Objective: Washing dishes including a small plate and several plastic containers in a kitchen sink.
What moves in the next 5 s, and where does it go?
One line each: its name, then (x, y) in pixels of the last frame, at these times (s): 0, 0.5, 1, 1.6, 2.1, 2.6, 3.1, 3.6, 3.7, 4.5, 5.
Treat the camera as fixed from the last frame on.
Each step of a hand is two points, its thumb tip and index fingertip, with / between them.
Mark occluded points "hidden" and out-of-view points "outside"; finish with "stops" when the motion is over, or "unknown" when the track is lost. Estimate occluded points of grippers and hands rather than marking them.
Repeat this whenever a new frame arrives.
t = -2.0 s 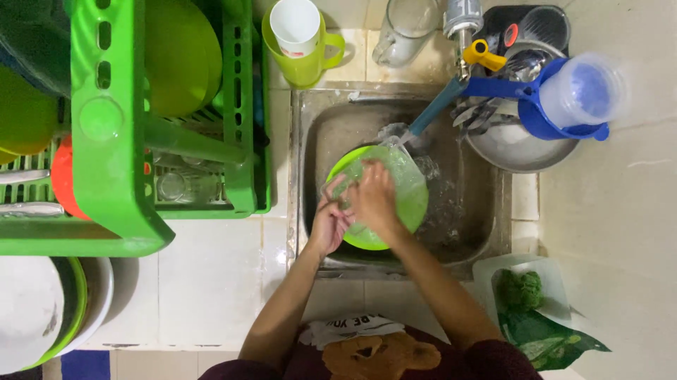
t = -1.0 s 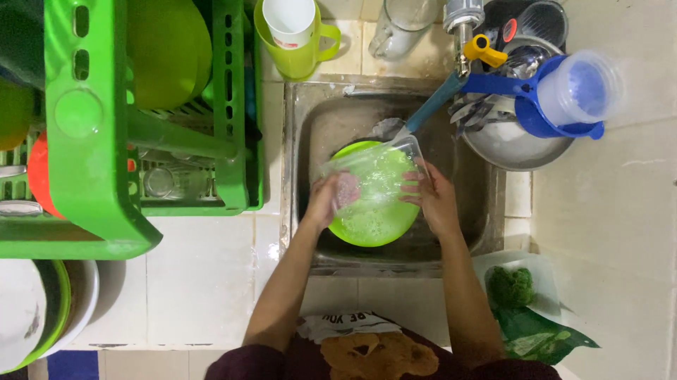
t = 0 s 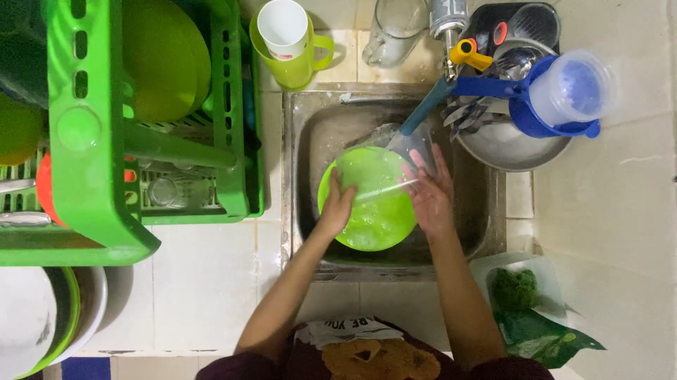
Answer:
clear rectangular plastic container: (386, 167) (403, 172) (400, 169) (348, 185) (382, 180) (382, 182) (354, 183) (373, 171) (377, 175) (351, 188) (320, 185)
left hand: (359, 188)/(341, 166) (351, 144)/(361, 153) (346, 154)/(368, 147) (339, 214)/(349, 191) (331, 187)/(330, 166) (334, 168)/(352, 176) (337, 210)/(329, 175) (330, 178)/(337, 167) (338, 172)/(346, 171) (328, 211)/(316, 166) (321, 220)/(312, 180)
right hand: (421, 175)/(432, 148) (428, 196)/(453, 167) (439, 185)/(451, 164) (369, 139)/(362, 153) (420, 188)/(429, 163) (416, 192)/(432, 167) (373, 147)/(370, 173) (410, 170)/(407, 150) (414, 177)/(418, 153) (371, 151)/(374, 152) (379, 177)/(348, 186)

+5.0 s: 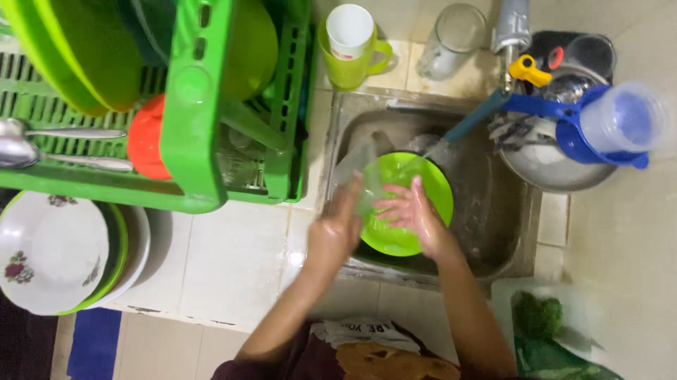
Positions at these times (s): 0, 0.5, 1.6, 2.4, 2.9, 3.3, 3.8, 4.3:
clear rectangular plastic container: (358, 182) (280, 59) (245, 60) stops
lime green plastic plate: (402, 204) (402, 204) (396, 203) (409, 193) (408, 195) (406, 201) (410, 195) (427, 188)
left hand: (355, 215)/(354, 175) (314, 239)/(315, 227) (347, 201)/(344, 196) (362, 192)/(360, 181) (370, 201)/(370, 192) (364, 207)/(359, 196) (373, 205)/(376, 197) (372, 190)/(376, 184)
right hand: (416, 182)/(383, 188) (313, 63)/(305, 38) (415, 217)/(436, 197) (377, 230)/(380, 212) (384, 228)/(386, 216) (395, 228)/(388, 225) (380, 226)/(382, 206) (422, 211)/(420, 203)

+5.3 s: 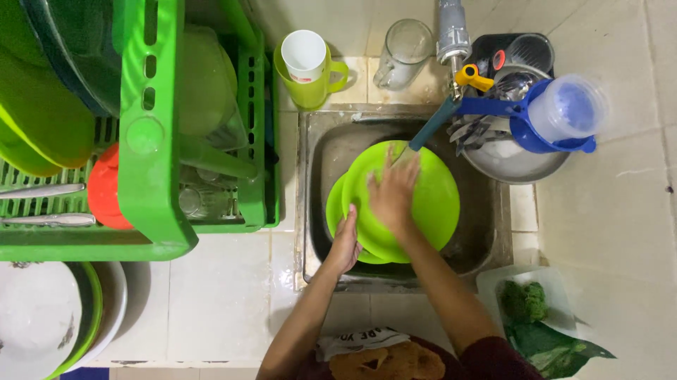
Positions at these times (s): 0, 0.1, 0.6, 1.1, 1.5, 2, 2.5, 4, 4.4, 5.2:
lime green plastic plate: (402, 201) (397, 196) (385, 199) (396, 208) (391, 208) (399, 208) (399, 190) (363, 201) (390, 198) (371, 190)
left hand: (349, 207)/(365, 207) (343, 205)/(362, 203) (339, 206)/(353, 207) (343, 208)/(357, 211) (346, 206)/(348, 210) (380, 249)/(384, 206) (385, 172)/(388, 154) (333, 180)/(338, 189) (401, 258)/(401, 242) (332, 197)/(340, 207)
right hand: (368, 183)/(378, 155) (360, 204)/(360, 172) (377, 190)/(375, 160) (353, 194)/(365, 162) (356, 185)/(372, 155) (426, 199)/(409, 194) (454, 202)/(435, 193) (409, 212)/(413, 203) (425, 225)/(412, 218) (402, 211)/(430, 182)

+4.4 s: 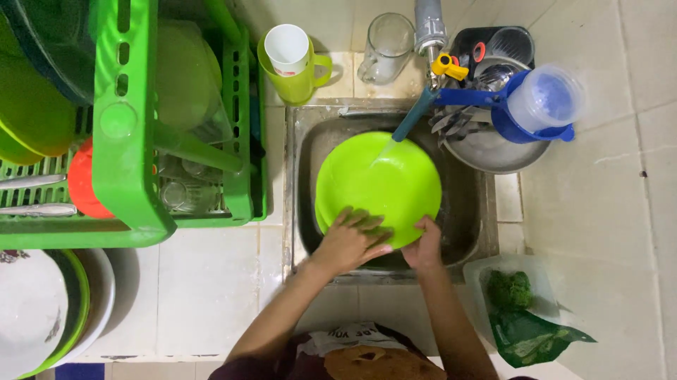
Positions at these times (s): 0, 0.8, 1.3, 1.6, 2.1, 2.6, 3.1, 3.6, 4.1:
lime green plastic plate: (379, 190) (360, 183) (379, 195) (372, 193) (381, 196) (367, 188) (368, 192) (382, 188) (366, 193)
left hand: (389, 248)/(389, 233) (320, 190)/(329, 200) (326, 201)/(347, 209) (317, 202)/(340, 206) (327, 200)/(342, 204) (313, 198)/(332, 201) (315, 197)/(332, 199) (332, 192)/(347, 195) (333, 212)/(340, 205)
right hand: (413, 217)/(401, 209) (391, 203)/(418, 174) (356, 188)/(362, 157) (350, 191)/(345, 163) (350, 191)/(356, 161) (351, 212)/(340, 187) (362, 179)/(361, 148) (345, 194)/(351, 161) (360, 213)/(350, 187)

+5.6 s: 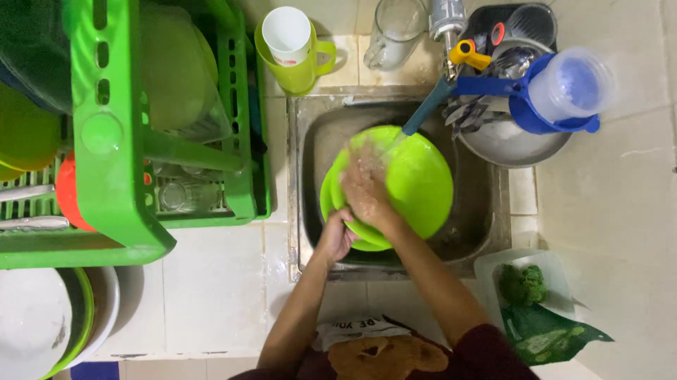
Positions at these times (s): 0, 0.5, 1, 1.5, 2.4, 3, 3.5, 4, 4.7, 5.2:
lime green plastic plate: (394, 186) (371, 191) (385, 190) (372, 186) (379, 165) (385, 195) (401, 185) (382, 188) (383, 191) (382, 184)
left hand: (349, 215)/(355, 206) (364, 231)/(349, 183) (388, 159)/(388, 136) (410, 163)/(408, 145) (328, 158)/(322, 150) (396, 233)/(401, 213) (361, 175)/(363, 167) (331, 180)/(350, 181) (323, 192)/(350, 188) (320, 187)/(346, 181)
right hand: (344, 177)/(354, 145) (374, 187)/(388, 169) (444, 194)/(428, 187) (431, 187)/(414, 180) (432, 184)/(420, 172) (427, 216)/(414, 210) (434, 220)/(432, 225) (370, 191)/(386, 163) (369, 164)/(373, 129) (345, 212)/(338, 180)

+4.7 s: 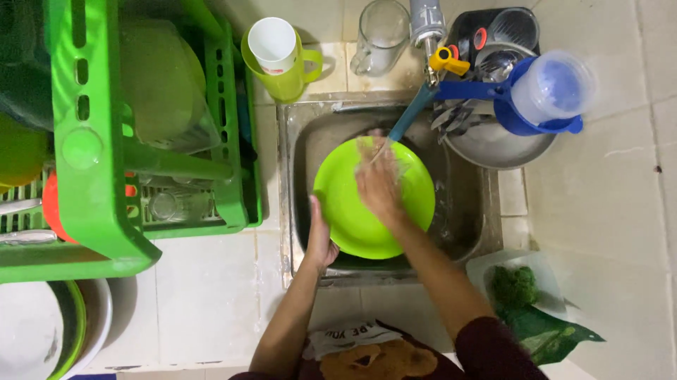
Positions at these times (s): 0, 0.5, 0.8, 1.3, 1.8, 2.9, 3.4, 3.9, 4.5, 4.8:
lime green plastic plate: (373, 196) (373, 190) (379, 195) (369, 191) (378, 197) (390, 200) (366, 189) (357, 199) (373, 199) (371, 195)
left hand: (314, 199)/(341, 195) (311, 195)/(338, 188) (316, 194)/(334, 191) (309, 192)/(330, 188) (320, 199)/(342, 192) (322, 181)/(334, 174) (319, 197)/(333, 190) (319, 211)/(323, 188) (370, 241)/(390, 200) (408, 194)/(404, 161)
right hand: (359, 170)/(361, 136) (336, 218)/(329, 187) (335, 197)/(334, 167) (348, 206)/(338, 178) (350, 176)/(368, 143) (429, 203)/(438, 172) (398, 214)/(409, 194) (367, 187)/(391, 158) (423, 180)/(407, 182) (429, 192)/(415, 197)

